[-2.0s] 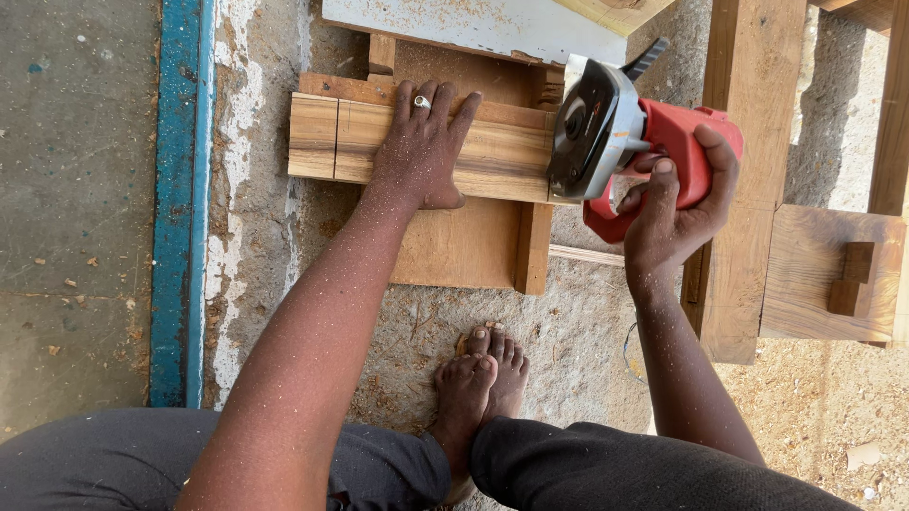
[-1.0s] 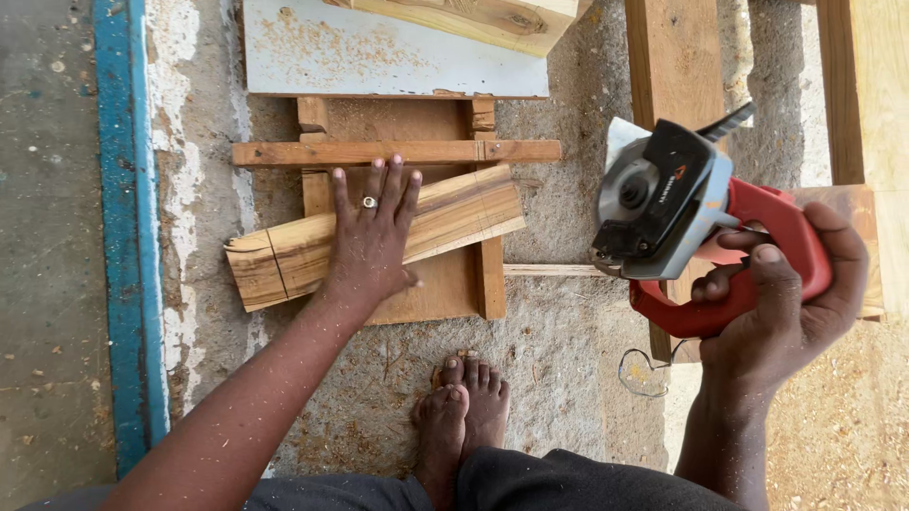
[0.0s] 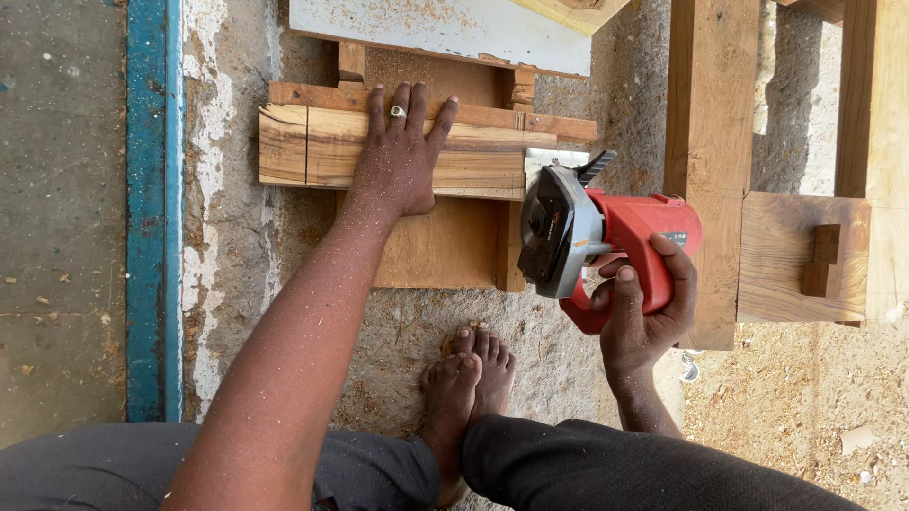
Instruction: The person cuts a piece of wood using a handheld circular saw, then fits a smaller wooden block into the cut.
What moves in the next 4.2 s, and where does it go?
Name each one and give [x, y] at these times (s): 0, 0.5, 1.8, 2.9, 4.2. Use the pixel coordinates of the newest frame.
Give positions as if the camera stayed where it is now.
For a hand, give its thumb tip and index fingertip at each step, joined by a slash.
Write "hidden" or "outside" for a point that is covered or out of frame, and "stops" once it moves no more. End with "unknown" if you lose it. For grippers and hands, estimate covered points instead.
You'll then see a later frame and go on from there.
red handheld circular saw: [604, 241] [596, 231] [594, 197] [594, 144] [781, 122]
dark-streaked wooden plank: [406, 153] [403, 154] [401, 150] [397, 147] [424, 128]
right hand: [628, 269]/[653, 239] [623, 262]/[650, 234] [627, 222]/[653, 198] [631, 169]/[658, 143] [822, 143]/[855, 118]

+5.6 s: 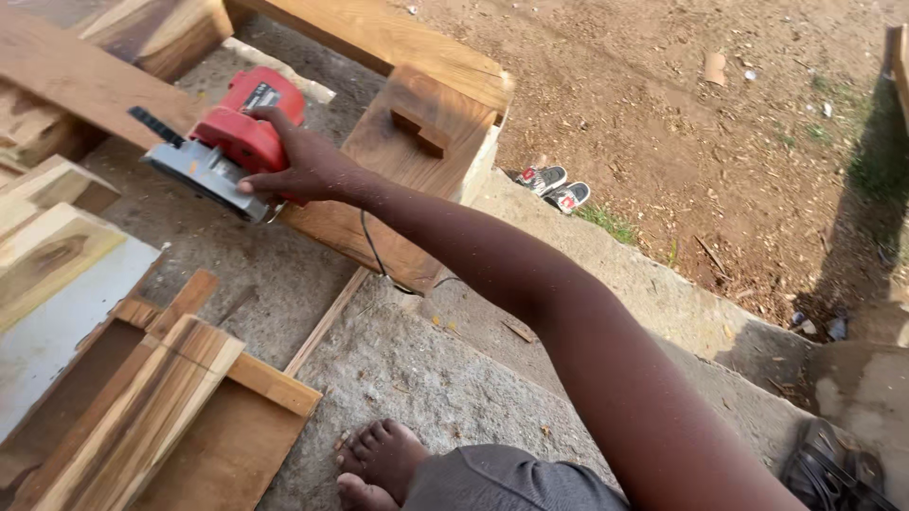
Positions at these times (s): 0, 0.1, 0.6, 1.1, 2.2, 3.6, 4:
red handheld circular saw: [230, 145] [236, 147] [196, 140] stops
dark-streaked wooden plank: [131, 433] [131, 433] [131, 433] [131, 433] [131, 433] [131, 433] [85, 442]
left hand: [335, 504]/[348, 474] [336, 490]/[348, 457] [310, 440]/[323, 402] [316, 426]/[338, 394] [360, 407]/[364, 414] outside outside
right hand: [249, 190]/[256, 115] [256, 185]/[269, 99] [414, 266]/[381, 305] [466, 248]/[435, 240] [513, 321]/[498, 319] [365, 359]/[352, 337] [224, 325]/[222, 299]

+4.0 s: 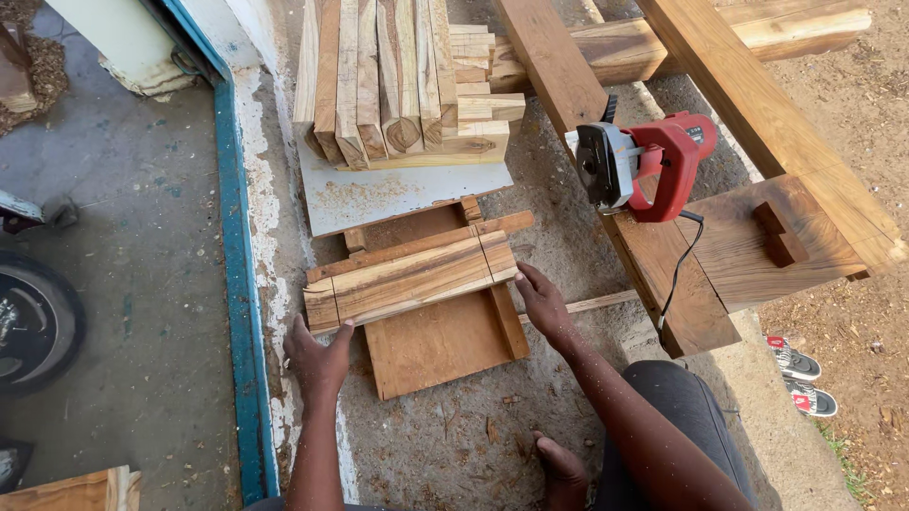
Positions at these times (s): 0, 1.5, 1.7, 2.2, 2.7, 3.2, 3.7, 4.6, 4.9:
dark-streaked wooden plank: [411, 281] [309, 445] outside outside outside outside outside hidden hidden
pale wooden plank: [443, 62] [443, 62] [443, 62] [443, 62] [443, 62] [443, 62] [443, 62] [461, 57] [499, 119]
left hand: [348, 322]/[291, 317] [255, 435]/[269, 436] outside outside outside outside [224, 472]/[133, 469] [434, 378]/[414, 353] [426, 344]/[395, 313]

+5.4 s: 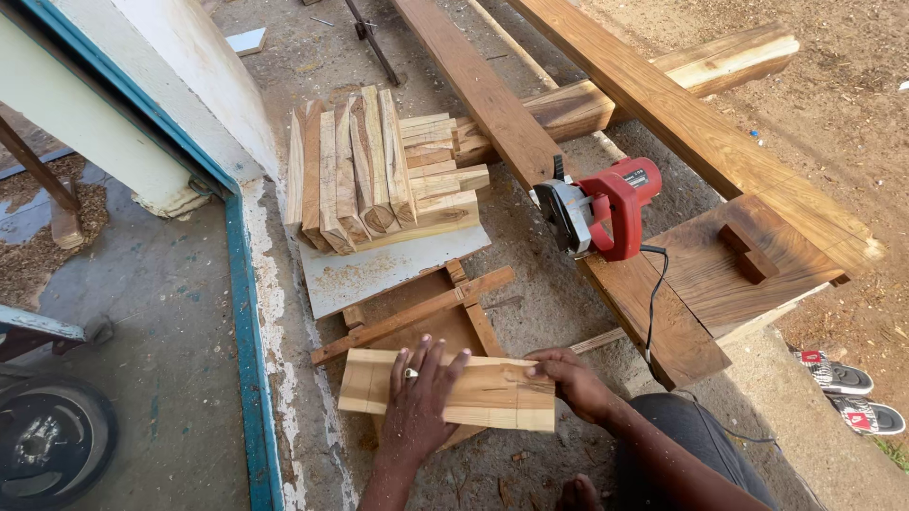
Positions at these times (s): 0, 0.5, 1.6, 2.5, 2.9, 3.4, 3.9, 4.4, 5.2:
red handheld circular saw: [596, 209] [596, 209] [548, 344] [548, 342] [546, 337] [541, 331] [541, 333] [539, 326] [529, 312]
pale wooden plank: [447, 389] [403, 350] [387, 361] [381, 364] [381, 364] [377, 367] stops
left hand: [464, 424]/[462, 345] [448, 380]/[408, 316] [435, 384]/[407, 319] stops
right hand: [537, 362]/[531, 359] [601, 277]/[612, 253] [522, 342]/[519, 312] [518, 355]/[517, 326] [515, 350]/[514, 322] [507, 346]/[506, 319] [507, 352]/[506, 324] [507, 343]/[503, 315] [498, 329]/[492, 303]

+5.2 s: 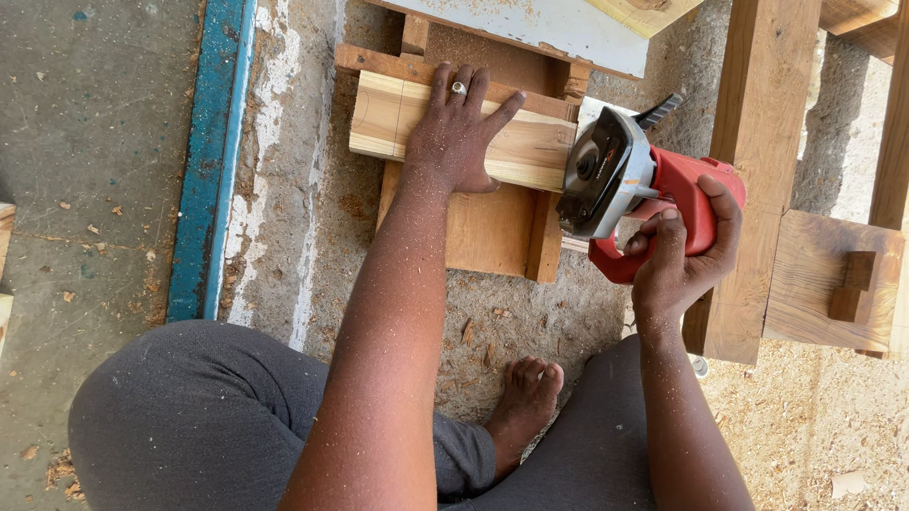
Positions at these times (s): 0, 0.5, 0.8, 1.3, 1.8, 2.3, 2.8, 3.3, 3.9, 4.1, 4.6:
red handheld circular saw: [646, 189] [648, 163] [652, 133] [742, 166] [789, 211] [695, 237] [642, 236] [635, 224] [628, 203] [631, 197] [634, 182]
left hand: [486, 185]/[518, 91] [487, 187]/[519, 91] [487, 186]/[517, 89] [471, 134]/[499, 106] [486, 182]/[517, 83] [442, 169]/[496, 88] [442, 155]/[496, 87] stops
right hand: [672, 212]/[701, 179] [677, 187]/[704, 155] [680, 152]/[707, 120] [793, 189]/[844, 153] [837, 239]/[893, 196] [733, 252]/[767, 211] [665, 256]/[689, 225] [661, 246]/[687, 217] [658, 227]/[685, 198] [660, 220]/[687, 192] [661, 203]/[691, 178]

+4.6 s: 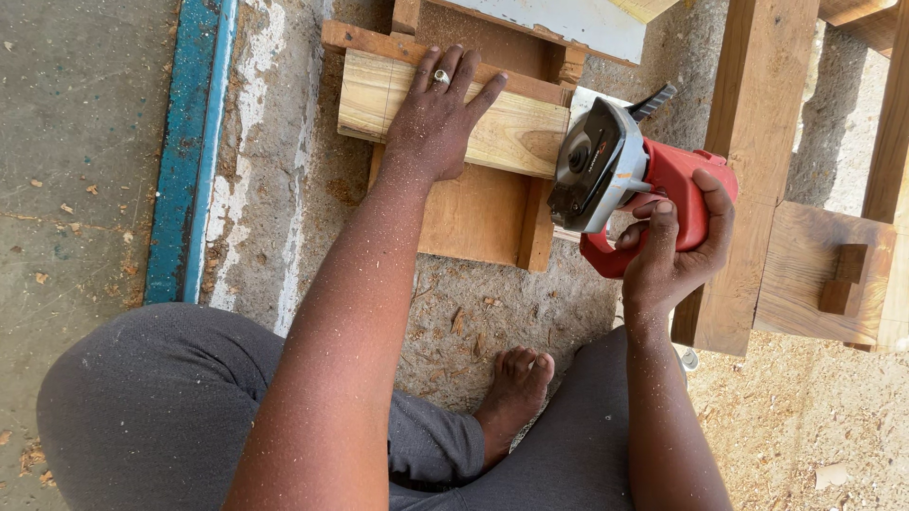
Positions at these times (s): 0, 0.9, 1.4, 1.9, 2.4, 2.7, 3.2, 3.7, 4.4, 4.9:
red handheld circular saw: [638, 179] [639, 144] [685, 98] [812, 161] [823, 160] [846, 172] [855, 177] [852, 169] [846, 168] [864, 172]
pale wooden plank: [466, 115] [464, 116] [463, 115] [457, 110] [460, 113] [457, 165] [475, 179] [475, 191] [468, 167] [468, 156]
left hand: [444, 139]/[501, 71] [443, 137]/[500, 70] [442, 140]/[499, 63] [434, 129]/[497, 59] [441, 152]/[495, 85] [463, 173]/[489, 143] [473, 196]/[494, 172] [469, 213]/[498, 170] [476, 184]/[494, 160] [478, 168]/[497, 144]
right hand: [665, 201]/[696, 176] [672, 165]/[701, 136] [737, 116]/[781, 76] [857, 174]/[900, 139] [857, 161]/[901, 134] [860, 174]/[908, 151] [870, 176]/outside [877, 171]/outside [860, 173]/outside [811, 103]/outside

